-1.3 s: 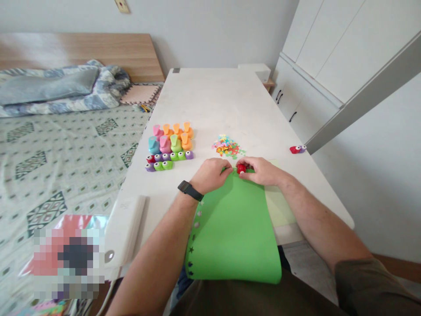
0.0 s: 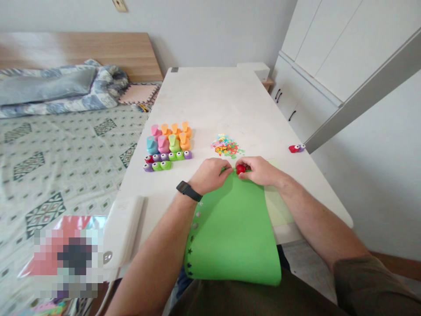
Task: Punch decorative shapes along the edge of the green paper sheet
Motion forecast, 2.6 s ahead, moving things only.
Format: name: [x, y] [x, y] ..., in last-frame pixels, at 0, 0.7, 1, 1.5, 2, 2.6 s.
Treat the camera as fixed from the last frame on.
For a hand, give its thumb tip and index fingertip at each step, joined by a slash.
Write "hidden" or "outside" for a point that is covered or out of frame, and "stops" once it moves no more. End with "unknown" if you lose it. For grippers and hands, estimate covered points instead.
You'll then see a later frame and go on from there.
small red paper punch: [241, 169] [240, 170] [239, 169] [238, 169] [240, 163] [244, 155]
left hand: [232, 170]/[231, 172] [245, 181]/[238, 170] [245, 180]/[238, 170] [244, 181]/[239, 167] [235, 177]/[234, 165] [233, 173]/[236, 165]
right hand: [240, 177]/[237, 172] [241, 177]/[238, 173] [240, 177]/[238, 173] [238, 177]/[235, 172] [238, 171]/[235, 165] [244, 150]/[240, 155]

